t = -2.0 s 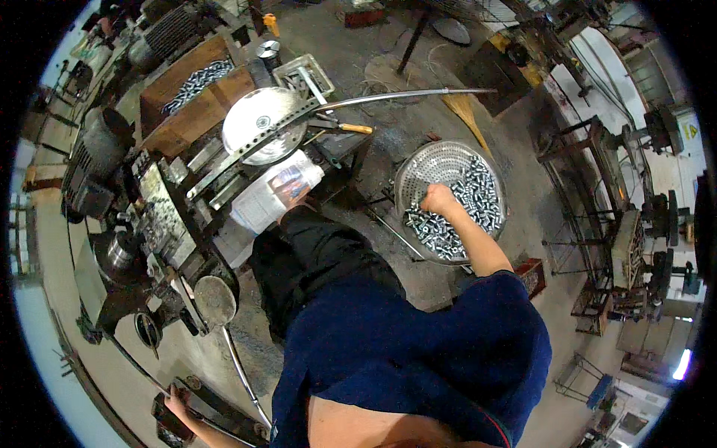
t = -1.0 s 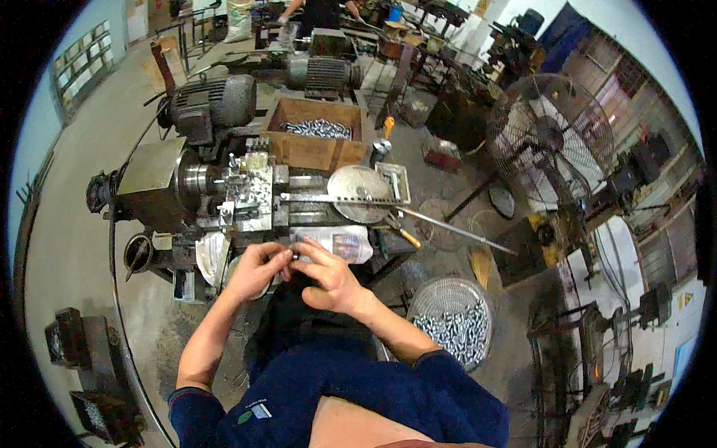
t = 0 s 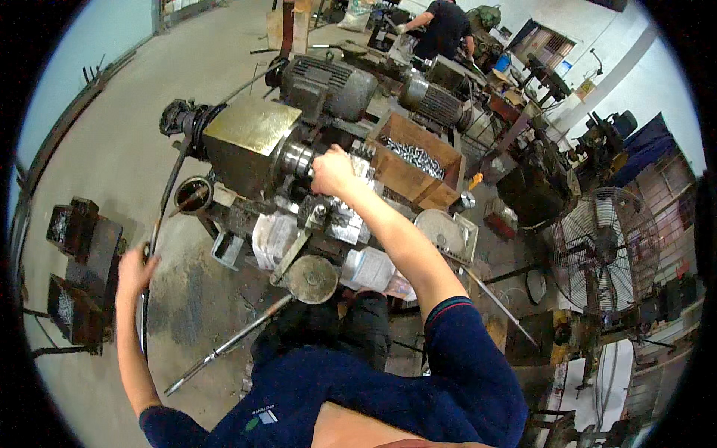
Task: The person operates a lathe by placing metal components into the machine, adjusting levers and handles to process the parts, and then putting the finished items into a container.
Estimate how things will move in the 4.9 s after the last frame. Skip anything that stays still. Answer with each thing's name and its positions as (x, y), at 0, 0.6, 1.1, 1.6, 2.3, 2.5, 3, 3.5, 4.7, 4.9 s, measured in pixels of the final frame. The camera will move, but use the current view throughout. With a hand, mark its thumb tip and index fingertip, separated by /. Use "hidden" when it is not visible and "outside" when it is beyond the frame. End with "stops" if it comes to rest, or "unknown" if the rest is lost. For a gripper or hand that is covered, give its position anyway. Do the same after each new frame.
small metal sleeve: hidden hidden (313, 166) (313, 166) (313, 166) (313, 166) (313, 166) (313, 166) (351, 167) (358, 168)
long curved clamping lever: (155, 237) (129, 223) (135, 214) (135, 214) (135, 214) (135, 214) (135, 214) (135, 214) (157, 229) (160, 220)
steel cross-slide lever with disc: (230, 344) (230, 344) (230, 344) (230, 344) (251, 321) (250, 321) (242, 332) stops
long steel feed lever with disc: (500, 305) (500, 305) (500, 305) (499, 304) (439, 337) (435, 335) (488, 317) (499, 312) stops
short black switch handle: hidden hidden hidden (216, 236) (229, 242) (229, 242) (229, 242) (228, 242) hidden hidden
left hand: (156, 256)/(146, 241) (115, 251)/(113, 248) (168, 236)/(161, 230) (207, 244)/(206, 239) (252, 330)/(250, 323) (251, 330)/(252, 321) (215, 263)/(211, 258) (227, 244)/(216, 250) (161, 263)/(150, 268) (160, 249)/(153, 252)
right hand: (321, 184)/(323, 176) (314, 181)/(318, 176) (387, 233)/(388, 211) (484, 307)/(495, 293) (427, 361)/(437, 359) (419, 361)/(429, 360) (484, 328)/(495, 323) (454, 338)/(465, 329) (314, 186)/(317, 179) (361, 176)/(367, 168)

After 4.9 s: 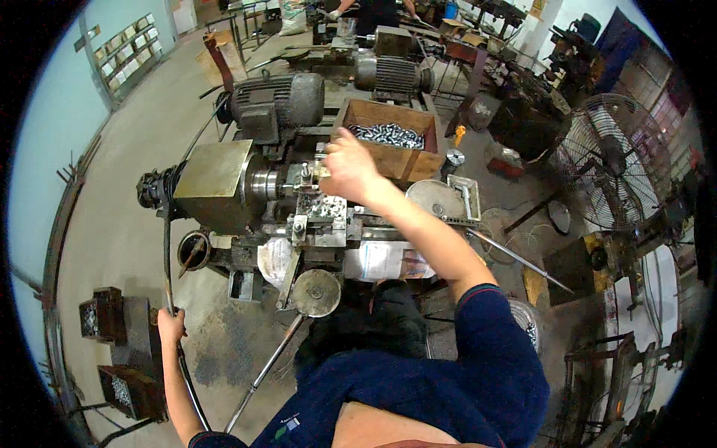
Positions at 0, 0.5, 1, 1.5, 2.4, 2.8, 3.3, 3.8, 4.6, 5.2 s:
small metal sleeve: hidden hidden hidden (491, 310) (326, 269) (289, 206) (286, 185) stops
long curved clamping lever: (168, 286) (167, 275) (161, 279) (178, 304) (178, 304) (178, 304) (172, 312) (164, 307) (148, 293) (148, 293)
left hand: (180, 309)/(175, 315) (171, 303)/(169, 310) (165, 295)/(164, 304) (198, 298)/(193, 290) (325, 263)/(322, 275) (232, 271)/(227, 255) (188, 336)/(182, 337) (166, 341)/(158, 337) (242, 298)/(234, 292) (215, 317)/(210, 309)
right hand: (328, 179)/(331, 168) (456, 214)/(460, 194) (486, 344)/(489, 343) (488, 313)/(487, 308) (344, 294)/(330, 277) (303, 225)/(296, 214) (297, 202)/(298, 191) (294, 200)/(297, 192) (443, 226)/(441, 212) (513, 282)/(519, 277)

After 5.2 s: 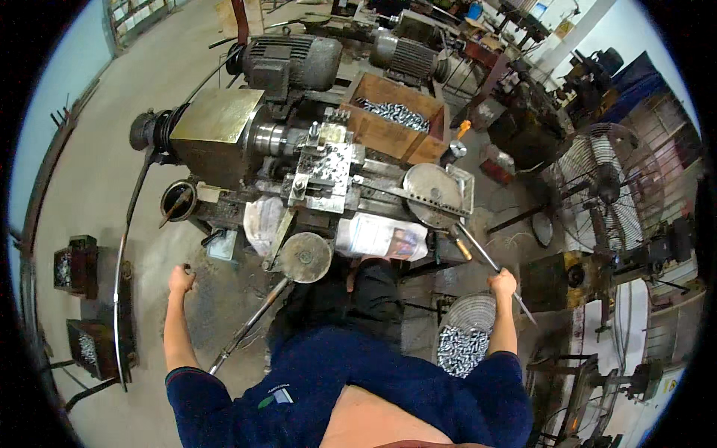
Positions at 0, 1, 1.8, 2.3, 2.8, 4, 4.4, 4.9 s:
small metal sleeve: (290, 141) (290, 141) (290, 141) (290, 141) hidden (313, 219) (321, 216) (327, 218)
long curved clamping lever: (121, 244) (121, 244) (121, 244) (121, 244) (150, 245) (165, 260) stops
left hand: (190, 274)/(185, 265) (207, 245)/(201, 237) (219, 251)/(210, 245) (117, 234)/(113, 230) (163, 275)/(151, 281) (304, 211)/(317, 235) (314, 208)/(327, 230) (321, 207)/(333, 230)
right hand: (493, 280)/(500, 276) (492, 293)/(499, 290) (476, 263)/(483, 250) (342, 168)/(335, 147) (293, 164)/(293, 155) (339, 259)/(319, 231) (339, 251)/(327, 226) (340, 251)/(331, 228)

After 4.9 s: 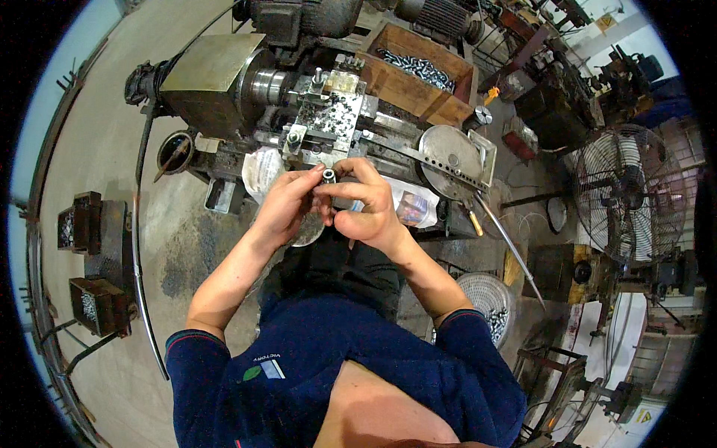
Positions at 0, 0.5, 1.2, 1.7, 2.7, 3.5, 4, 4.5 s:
small metal sleeve: (328, 175) (333, 173) (350, 163) (405, 129) hidden hidden hidden hidden
long curved clamping lever: (134, 226) (134, 226) (134, 226) (134, 226) (144, 201) (139, 198) stops
left hand: (316, 165)/(329, 192) (321, 166)/(334, 196) (299, 176)/(314, 191) (131, 190)/(130, 179) (136, 217)/(142, 223) (139, 220)/(145, 227) (137, 217)/(142, 225) (130, 215)/(131, 215)
right hand: (334, 217)/(325, 190) (347, 215)/(331, 191) (362, 201)/(355, 173) (413, 155)/(417, 132) (463, 314)/(466, 311) (463, 311)/(470, 309) (460, 312)/(463, 312) (467, 303)/(472, 304)

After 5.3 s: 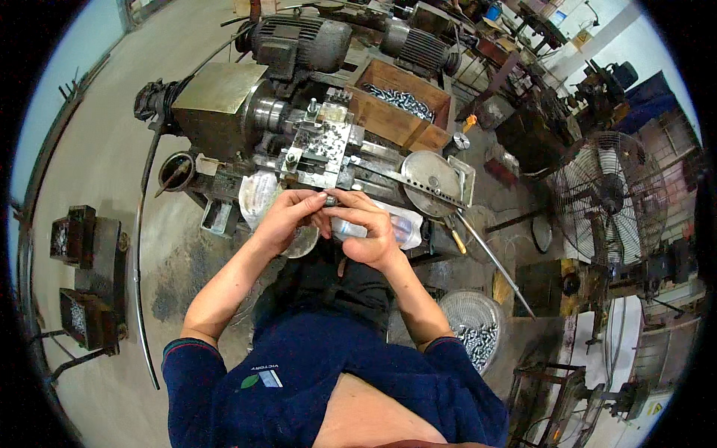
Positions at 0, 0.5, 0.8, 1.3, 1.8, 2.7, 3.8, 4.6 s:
small metal sleeve: (330, 200) (313, 191) (276, 166) (273, 165) (291, 171) (290, 168) hidden (289, 118)
long curved clamping lever: (137, 241) (137, 241) (137, 241) (137, 241) (137, 241) (137, 241) (143, 217) (124, 202)
left hand: (322, 194)/(330, 213) (305, 189)/(304, 197) (265, 166)/(267, 181) (262, 158)/(262, 178) (277, 161)/(281, 171) (274, 166)/(272, 178) (146, 253)/(140, 248) (191, 219)/(182, 210)
right hand: (347, 242)/(329, 210) (324, 220)/(308, 201) (289, 194)/(272, 182) (279, 193)/(268, 187) (300, 195)/(284, 181) (299, 195)/(288, 185) (294, 138)/(297, 129) (391, 174)/(390, 157)

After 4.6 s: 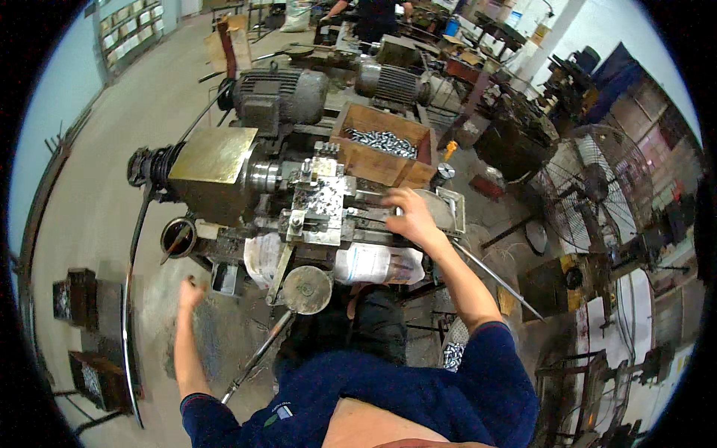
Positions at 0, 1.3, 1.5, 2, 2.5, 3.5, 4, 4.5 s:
steel cross-slide lever with disc: (260, 352) (271, 335) (271, 336) (269, 338) (256, 355) stops
long steel feed lever with disc: (499, 279) (445, 313) (445, 311) (496, 282) (496, 276) stops
left hand: (197, 282)/(187, 274) (266, 344)/(263, 339) (266, 344)/(264, 337) (272, 347)/(270, 341) (259, 324)/(257, 320) (217, 280)/(207, 278) (221, 283)/(212, 280) (135, 273)/(128, 267)
right hand: (388, 220)/(385, 205) (440, 351)/(447, 349) (440, 349)/(445, 347) (495, 287)/(504, 279) (454, 360)/(459, 349) (401, 327)/(406, 319) (407, 300)/(408, 292) (297, 197)/(294, 184)

